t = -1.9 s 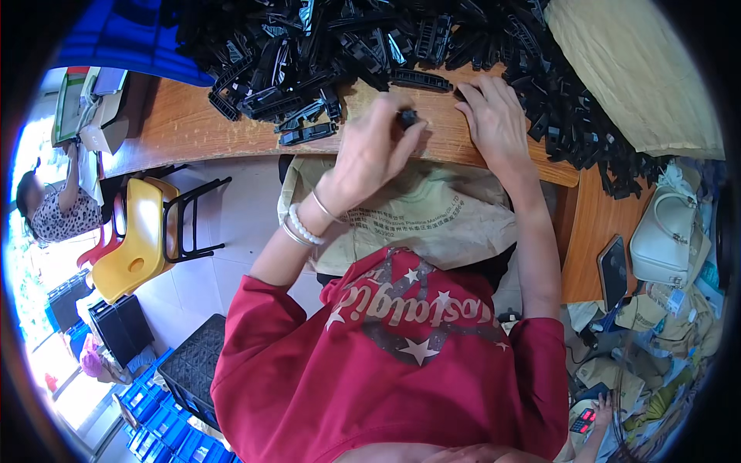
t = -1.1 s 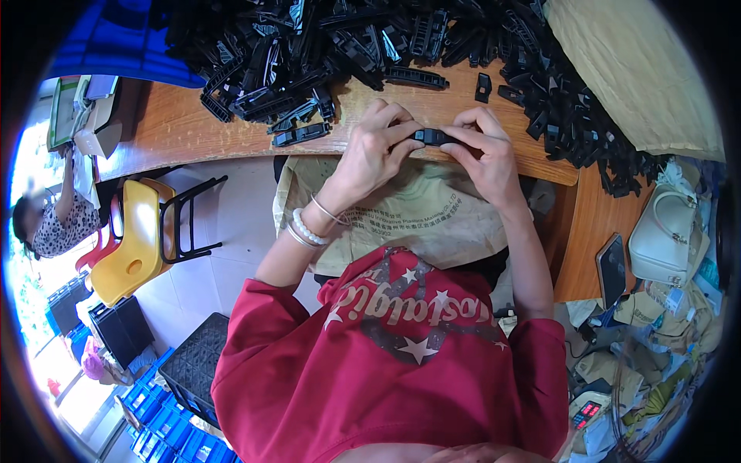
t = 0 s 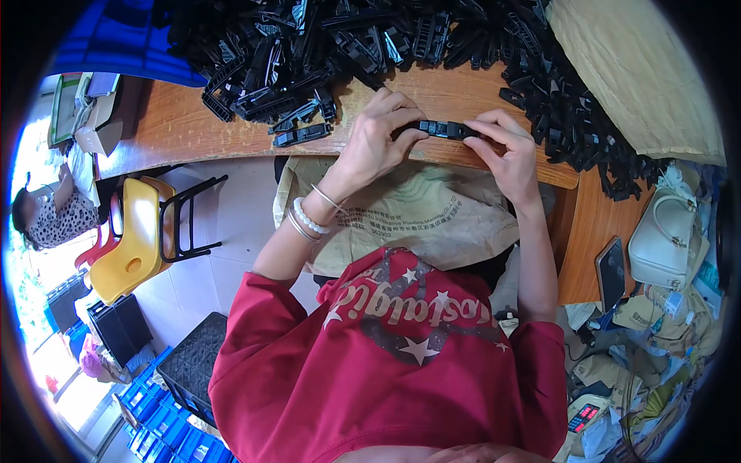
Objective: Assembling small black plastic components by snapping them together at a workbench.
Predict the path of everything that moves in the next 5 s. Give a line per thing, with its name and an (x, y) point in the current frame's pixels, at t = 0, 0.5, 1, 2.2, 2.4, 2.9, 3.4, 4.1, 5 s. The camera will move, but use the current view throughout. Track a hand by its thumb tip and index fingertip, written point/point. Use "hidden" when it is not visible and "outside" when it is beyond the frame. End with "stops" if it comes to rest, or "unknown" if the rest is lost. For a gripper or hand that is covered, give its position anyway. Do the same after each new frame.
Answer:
long black plastic clip body: hidden hidden (411, 102) (415, 145) (407, 152) hidden hidden hidden hidden
small black plastic cap: (512, 97) (512, 97) (486, 94) (440, 149) (430, 155) hidden hidden hidden hidden
long black plastic clip body: hidden hidden hidden (379, 92) (379, 92) (399, 107) (424, 140) (432, 138) (431, 142)
small black plastic cap: hidden hidden hidden hidden hidden hidden (533, 135) (538, 139) (460, 147)
left hand: (419, 134)/(421, 117) (423, 151)/(423, 126) (394, 118)/(408, 87) (403, 150)/(404, 134) (413, 164)/(411, 136) (379, 115)/(395, 89) (425, 152)/(423, 128) (417, 146)/(417, 126) (414, 147)/(420, 131)
right hand: (467, 142)/(467, 124) (463, 159)/(461, 146) (492, 106)/(497, 96) (448, 158)/(448, 138) (444, 162)/(444, 144) (533, 133)/(542, 128) (529, 134)/(538, 122) (529, 140)/(542, 132) (462, 161)/(464, 139)

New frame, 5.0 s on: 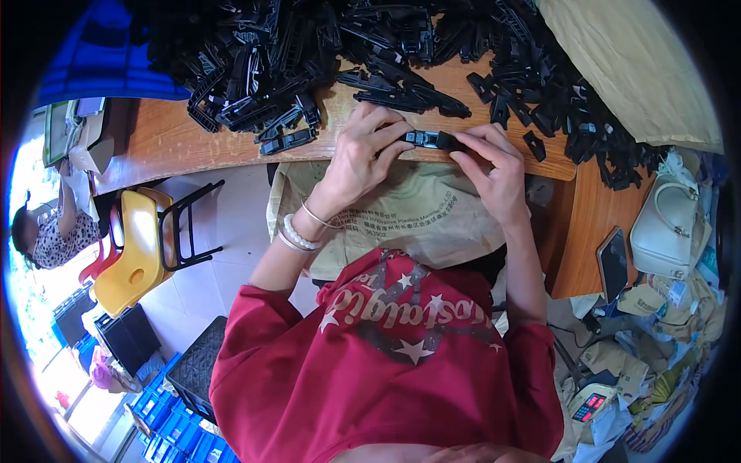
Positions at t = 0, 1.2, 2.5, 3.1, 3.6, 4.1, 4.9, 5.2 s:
long black plastic clip body: (389, 101) (410, 131) hidden hidden hidden hidden hidden hidden
small black plastic cap: (499, 112) (475, 137) hidden hidden hidden hidden hidden hidden
long black plastic clip body: (443, 103) (443, 103) (425, 128) (418, 137) (421, 188) hidden hidden hidden
small black plastic cap: hidden (499, 110) (499, 114) (451, 142) hidden hidden hidden hidden
long black plastic clip body: (366, 81) (366, 81) (366, 81) (366, 81) (379, 82) (383, 114) (415, 170) hidden
small black plastic cap: hidden hidden hidden (503, 115) (506, 113) (493, 117) (433, 169) hidden
long black plastic clip body: hidden (407, 78) (407, 78) (407, 78) (407, 78) (407, 78) (407, 78) (428, 96)
left hand: (404, 145)/(409, 128) (391, 134)/(388, 117) (415, 138)/(422, 115) (403, 144)/(407, 125) (380, 103)/(378, 77) (411, 142)/(405, 123) (409, 151)/(406, 124) (405, 113)/(419, 84)
right hand: (454, 156)/(455, 134) (486, 137)/(472, 123) (505, 120)/(502, 100) (450, 153)/(454, 132) (495, 122)/(507, 109) (499, 121)/(495, 102) (445, 150)/(440, 139) (476, 92)/(486, 75)

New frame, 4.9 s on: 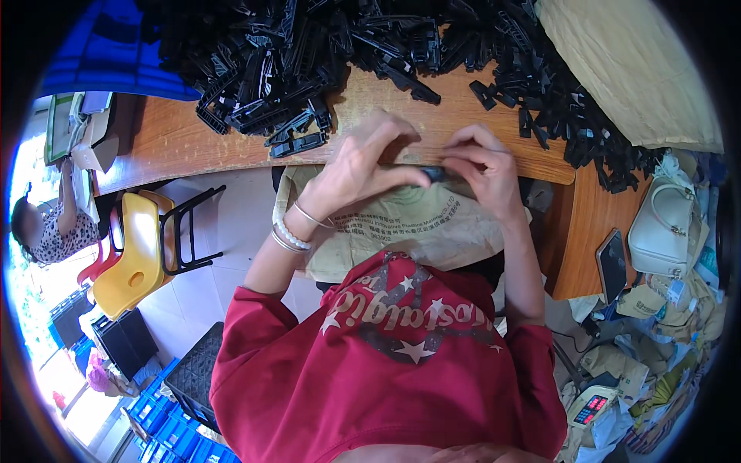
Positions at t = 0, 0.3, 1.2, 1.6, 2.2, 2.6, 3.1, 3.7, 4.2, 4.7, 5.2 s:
long black plastic clip body: (413, 86) (434, 103) (425, 128) (417, 133) hidden hidden hidden hidden hidden hidden hidden
small black plastic cap: (483, 95) (480, 94) (457, 131) (437, 134) hidden hidden hidden hidden hidden hidden hidden
long black plastic clip body: hidden hidden hidden hidden (392, 35) (415, 115) (429, 140) (419, 160) hidden hidden hidden
small black plastic cap: hidden hidden hidden (539, 135) (532, 131) (517, 127) (477, 140) (448, 169) hidden hidden hidden
long black plastic clip body: hidden hidden hidden hidden hidden hidden (399, 72) (399, 72) (438, 119) (414, 139) (402, 152)
small black plastic cap: hidden hidden (524, 122) (524, 122) (524, 122) (524, 122) (524, 122) (524, 122) (493, 119) (452, 136) (425, 154)
left hand: (415, 157)/(413, 130) (411, 120)/(425, 91) (407, 138)/(409, 123) (412, 144)/(414, 123) (396, 37)/(385, 22) (435, 126)/(417, 96) (412, 147)/(413, 128) (427, 157)/(428, 125) (418, 133)/(425, 117) (407, 147)/(403, 126) (414, 161)/(412, 131)
right hand: (449, 156)/(445, 145) (479, 100)/(488, 83) (458, 143)/(458, 121) (439, 143)/(436, 125) (526, 131)/(536, 123) (500, 130)/(511, 115) (474, 150)/(483, 132) (457, 157)/(454, 141) (486, 133)/(493, 113) (458, 149)/(462, 129) (437, 158)/(435, 141)

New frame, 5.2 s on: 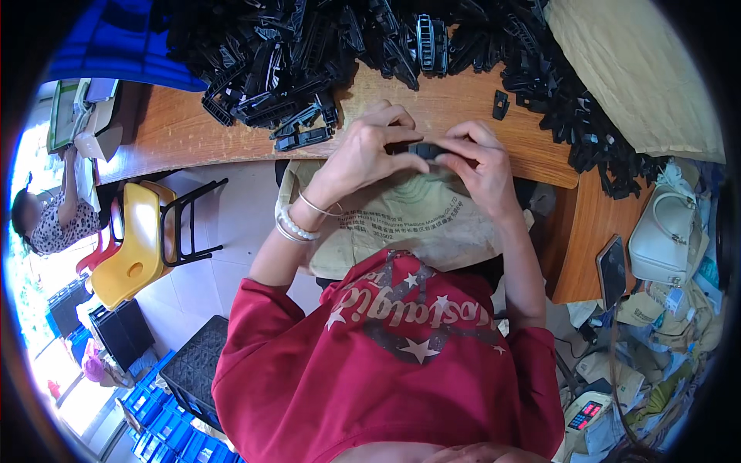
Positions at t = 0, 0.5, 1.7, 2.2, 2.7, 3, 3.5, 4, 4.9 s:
long black plastic clip body: (402, 65) (423, 110) (424, 132) hidden hidden hidden hidden hidden hidden
small black plastic cap: (500, 105) (494, 107) (447, 133) hidden hidden hidden hidden hidden hidden
long black plastic clip body: (425, 43) (425, 43) (425, 43) (438, 41) (436, 130) (433, 130) (420, 135) (382, 148) (426, 142)
small black plastic cap: hidden hidden hidden hidden hidden hidden hidden (467, 110) (466, 133)
left hand: (419, 159)/(418, 129) (423, 130)/(430, 111) (424, 142)/(423, 125) (421, 73)/(445, 50) (427, 148)/(446, 122) (430, 142)/(436, 117) (422, 145)/(422, 121) (393, 150)/(381, 137) (404, 144)/(419, 124)
right hand: (442, 157)/(441, 140) (488, 108)/(494, 91) (452, 142)/(447, 123) (521, 88)/(529, 65) (487, 93)/(488, 79) (472, 89)/(463, 79) (476, 97)/(459, 84) (468, 111)/(461, 95) (468, 146)/(473, 125)

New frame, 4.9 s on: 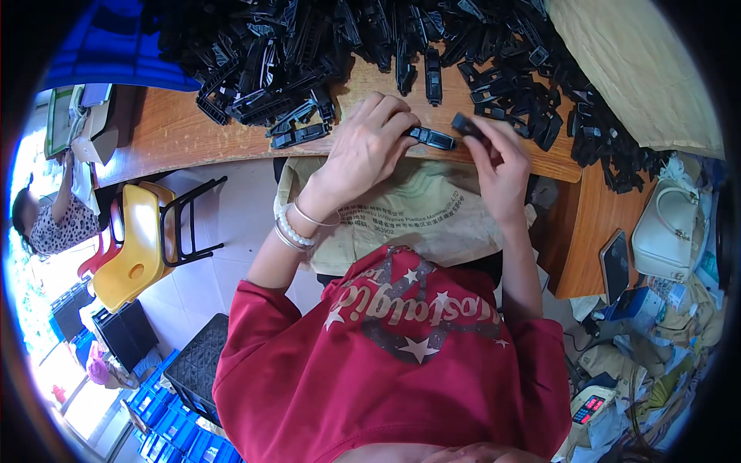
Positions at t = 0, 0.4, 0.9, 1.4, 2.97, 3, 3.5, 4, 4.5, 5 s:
long black plastic clip body: (426, 137) (422, 137) (414, 151) hidden hidden hidden hidden hidden hidden hidden
small black plastic cap: (467, 126) (451, 143) (436, 155) hidden hidden hidden hidden hidden hidden hidden
long black plastic clip body: (433, 76) (433, 76) (433, 76) (448, 127) hidden hidden hidden hidden hidden hidden
long black plastic clip body: (403, 67) (403, 67) (403, 67) (403, 67) (421, 90) (425, 97) (422, 125) (417, 165) hidden hidden
small black plastic cap: hidden hidden hidden hidden (467, 101) (467, 105) (458, 130) hidden hidden hidden
long black plastic clip body: (300, 135) (300, 135) (300, 135) (300, 135) (300, 135) (300, 135) (300, 135) (300, 135) (371, 137) (379, 139)
small black plastic cap: hidden hidden hidden hidden (466, 75) (466, 75) (466, 75) (466, 74) (434, 104) (412, 136)
left hand: (404, 138)/(418, 118) (410, 143)/(417, 124) (419, 154)/(424, 129) (431, 128)/(449, 110) (415, 107)/(410, 85) (414, 112)/(411, 89) (404, 133)/(414, 114) (370, 153)/(360, 123) (364, 144)/(360, 126) (367, 148)/(364, 132)
right hand: (469, 140)/(474, 118) (456, 154)/(458, 132) (448, 153)/(449, 138) (488, 124)/(490, 112) (467, 115)/(471, 105) (466, 116)/(472, 104) (459, 140)/(460, 120) (464, 96)/(467, 89) (434, 113)/(438, 90) (420, 150)/(417, 127)

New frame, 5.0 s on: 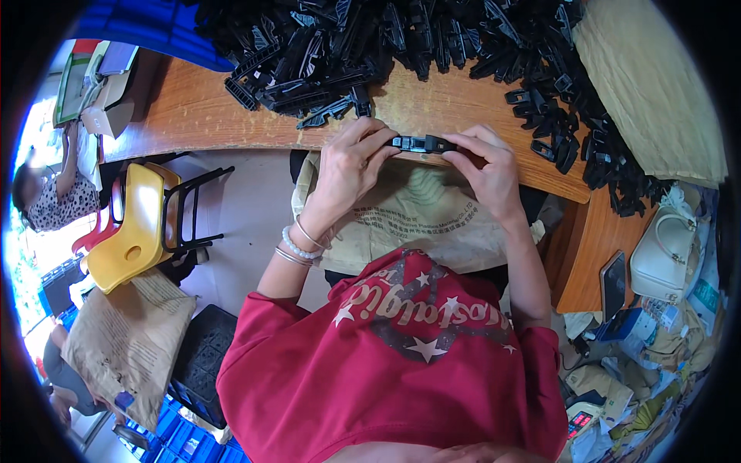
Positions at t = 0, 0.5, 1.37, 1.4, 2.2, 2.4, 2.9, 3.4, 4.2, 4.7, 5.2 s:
long black plastic clip body: (410, 144) (425, 208) hidden hidden hidden hidden hidden hidden hidden hidden hidden
long black plastic clip body: hidden hidden (339, 119) (367, 114) (420, 155) (424, 195) hidden hidden hidden hidden hidden
small black plastic cap: (544, 150) (524, 144) (485, 132) (489, 135) (441, 155) hidden hidden hidden hidden hidden hidden
long black plastic clip body: hidden hidden hidden hidden (327, 112) (327, 112) (358, 122) (406, 143) (412, 196) hidden hidden
small black plastic cap: hidden hidden hidden hidden hidden hidden (538, 140) (457, 145) hidden hidden hidden
long black plastic clip body: hidden hidden hidden hidden hidden hidden hidden (365, 101) (363, 94) (345, 126) (419, 137)
small black plastic cap: hidden hidden hidden hidden hidden hidden (512, 139) (512, 139) (516, 141) (511, 137) (486, 138)
left hand: (394, 151)/(393, 136) (370, 138)/(364, 113) (354, 112)/(351, 97) (369, 121)/(367, 104) (426, 171)/(425, 140) (340, 134)/(324, 116) (362, 129)/(356, 115) (386, 152)/(387, 135) (374, 116)/(370, 95) (346, 143)/(334, 131) (410, 152)/(411, 125)
right hand: (444, 159)/(444, 137) (506, 158)/(508, 150) (479, 139)/(487, 122) (482, 141)/(489, 124) (453, 161)/(451, 144) (548, 160)/(563, 149) (532, 141)/(543, 129) (463, 155)/(468, 137) (512, 145)/(529, 133) (513, 142)/(529, 125) (483, 154)/(488, 123)

